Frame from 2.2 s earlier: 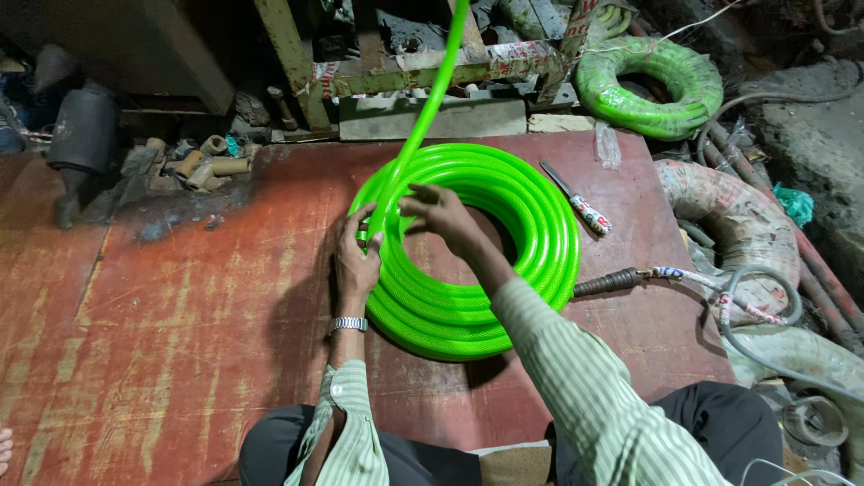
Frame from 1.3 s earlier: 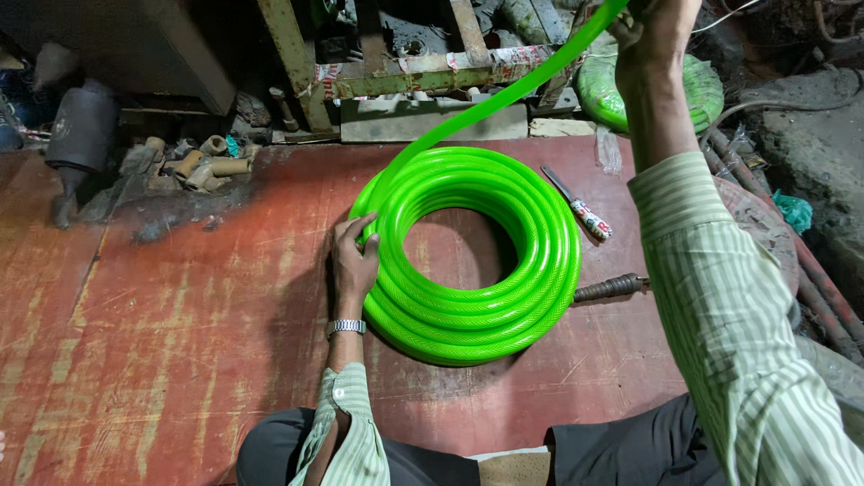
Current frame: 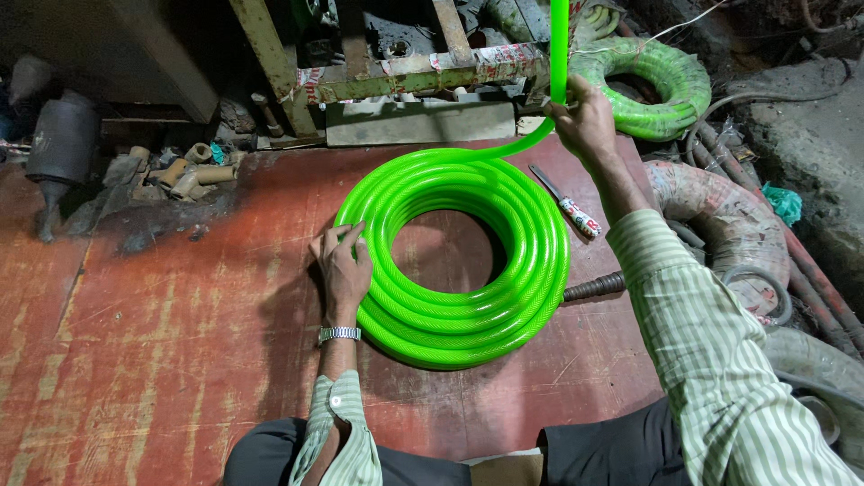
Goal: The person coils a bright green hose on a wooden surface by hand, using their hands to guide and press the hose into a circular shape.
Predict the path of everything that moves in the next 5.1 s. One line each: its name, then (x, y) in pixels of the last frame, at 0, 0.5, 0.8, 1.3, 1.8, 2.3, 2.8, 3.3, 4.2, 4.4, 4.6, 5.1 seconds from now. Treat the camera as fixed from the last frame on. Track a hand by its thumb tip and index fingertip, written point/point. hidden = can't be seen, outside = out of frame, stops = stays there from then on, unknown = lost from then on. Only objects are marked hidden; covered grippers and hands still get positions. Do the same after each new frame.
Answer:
bright green hose coil: (451, 201) (453, 201) (454, 201) (458, 203) (458, 203) (461, 204) (480, 205) (473, 206) (471, 208) (474, 208) (479, 210) (466, 200)
left hand: (359, 241)/(364, 223) (360, 241)/(364, 224) (350, 238)/(356, 217) (363, 226)/(372, 210) (364, 237)/(369, 220) (392, 191)/(392, 180) (565, 2)/outside (488, 75)/(486, 68) (478, 150)/(470, 137) (483, 167)/(475, 151) (487, 179)/(479, 161) (498, 214)/(493, 192)
right hand: (544, 104)/(549, 96) (543, 136)/(550, 125) (536, 153)/(543, 143) (541, 180)/(551, 168) (545, 206)/(557, 192) (544, 224)/(553, 209) (551, 237)/(545, 207) (548, 236)/(543, 210) (543, 217)/(551, 202) (549, 222)/(554, 204) (550, 223)/(553, 205) (551, 229)/(551, 208)

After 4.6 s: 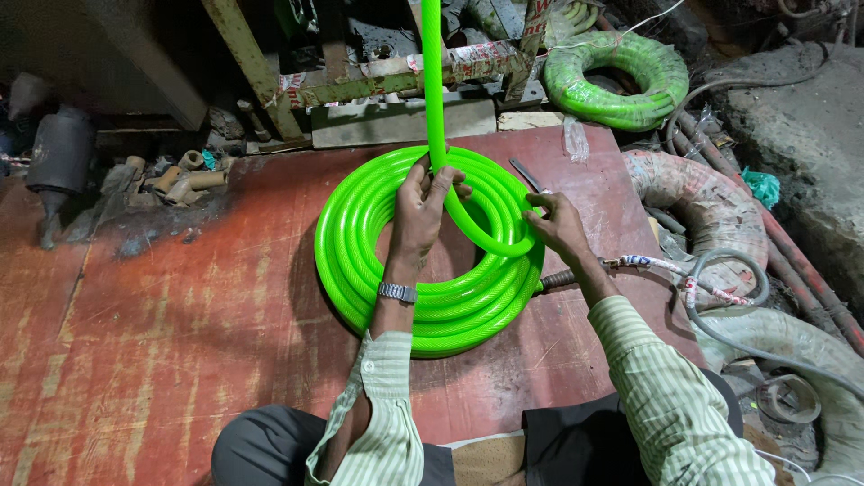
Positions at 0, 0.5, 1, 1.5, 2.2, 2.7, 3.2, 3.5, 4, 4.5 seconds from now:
bright green hose coil: (451, 201) (438, 193) (430, 200) stops
left hand: (448, 169)/(444, 153) (459, 202)/(457, 182) (447, 236)/(442, 217) (437, 253)/(444, 244) (439, 296)/(444, 287) (414, 269)/(393, 237) (365, 246)/(338, 198) (335, 236)/(342, 219) (338, 256)/(345, 246) (336, 260)/(334, 253)
right hand: (524, 212)/(526, 195) (526, 218)/(526, 198) (527, 225)/(530, 204) (530, 239)/(535, 213) (530, 246)/(534, 215) (526, 248)/(536, 218) (485, 325)/(483, 307) (491, 323)/(485, 311) (490, 324)/(489, 312) (474, 329)/(487, 318)

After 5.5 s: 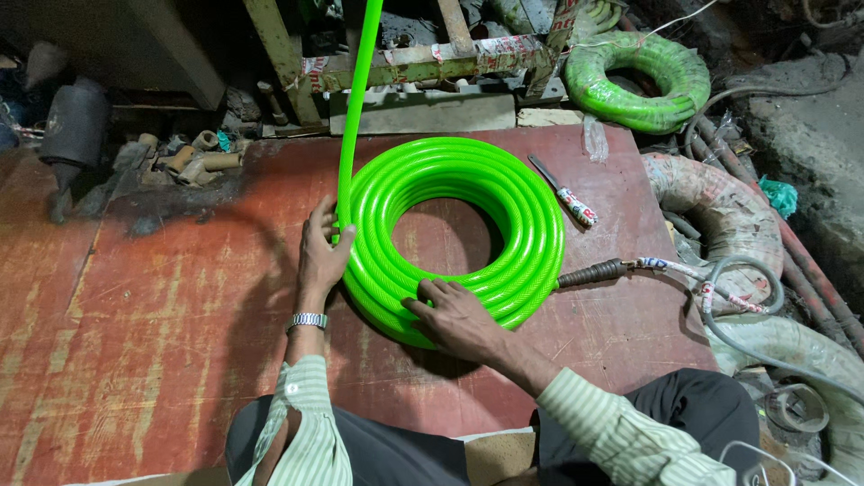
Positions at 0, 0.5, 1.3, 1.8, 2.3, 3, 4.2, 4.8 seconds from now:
left hand: (352, 231)/(328, 200) (351, 230)/(335, 199) (350, 228)/(355, 202) (343, 228)/(350, 203) stops
right hand: (412, 321)/(414, 311) (390, 309)/(392, 302) (414, 73)/(413, 79) outside outside (527, 44)/(534, 27) (545, 117)/(553, 97) (558, 142)/(566, 123)

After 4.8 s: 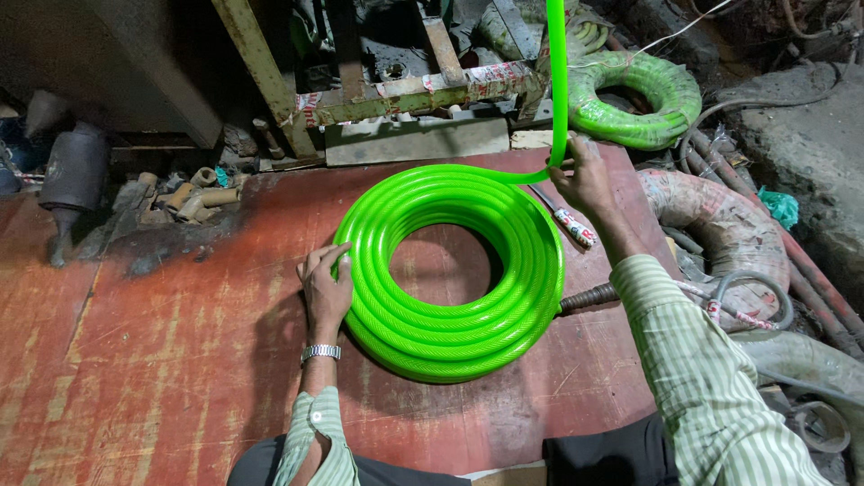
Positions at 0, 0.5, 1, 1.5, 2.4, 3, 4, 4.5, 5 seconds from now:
left hand: (346, 260)/(349, 243) (349, 230)/(355, 218) (351, 227)/(356, 215) (355, 223)/(359, 214) (520, 68)/(515, 60) (428, 132)/(420, 122) (451, 202)/(445, 186) (450, 233)/(446, 218) (463, 260)/(460, 244)
right hand: (553, 168)/(559, 149) (554, 188)/(560, 172) (551, 207)/(558, 191) (549, 222)/(552, 201) (549, 239)/(537, 214) (558, 227)/(540, 206) (546, 213)/(559, 197) (555, 217)/(564, 201) (552, 232)/(558, 215)

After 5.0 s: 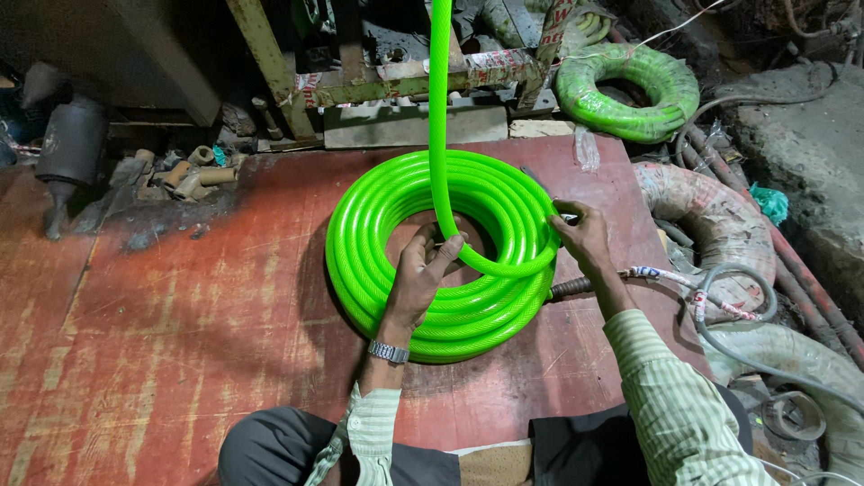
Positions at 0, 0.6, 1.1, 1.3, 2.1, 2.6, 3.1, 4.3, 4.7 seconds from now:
left hand: (459, 238)/(457, 223) (506, 264)/(500, 248) (447, 149)/(422, 121) (410, 185)/(405, 163) (379, 228)/(378, 204) (378, 248)/(379, 228) (380, 273)/(382, 253) (343, 266)/(335, 253) (325, 253)/(331, 253)
right hand: (548, 217)/(554, 201) (552, 258)/(570, 244) (562, 248)/(578, 231) (564, 252)/(581, 233) (556, 263)/(572, 238) (549, 269)/(566, 246) (543, 282)/(568, 256) (497, 324)/(502, 306) (457, 358)/(444, 351)

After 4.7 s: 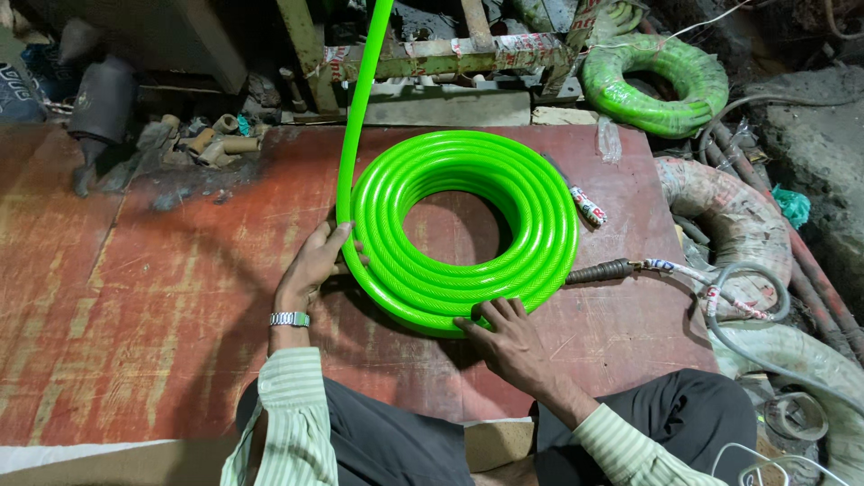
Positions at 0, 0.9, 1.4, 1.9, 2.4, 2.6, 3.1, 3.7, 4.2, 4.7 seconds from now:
bright green hose coil: (459, 184) (456, 184) (456, 182) (455, 178) (444, 175) (448, 174) (454, 174) (459, 176) stops
left hand: (347, 222)/(351, 224) (348, 223)/(339, 227) (350, 221)/(341, 215) (352, 208)/(341, 179) (349, 208)/(357, 184) (347, 209)/(354, 184) (345, 201)/(355, 185) stops
right hand: (470, 332)/(458, 324) (433, 333)/(422, 316) (410, 319)/(403, 309) (395, 290)/(400, 285) (475, 77)/(471, 81) outside outside (537, 23)/(545, 1) (560, 61)/(565, 32) (566, 94)/(563, 62)

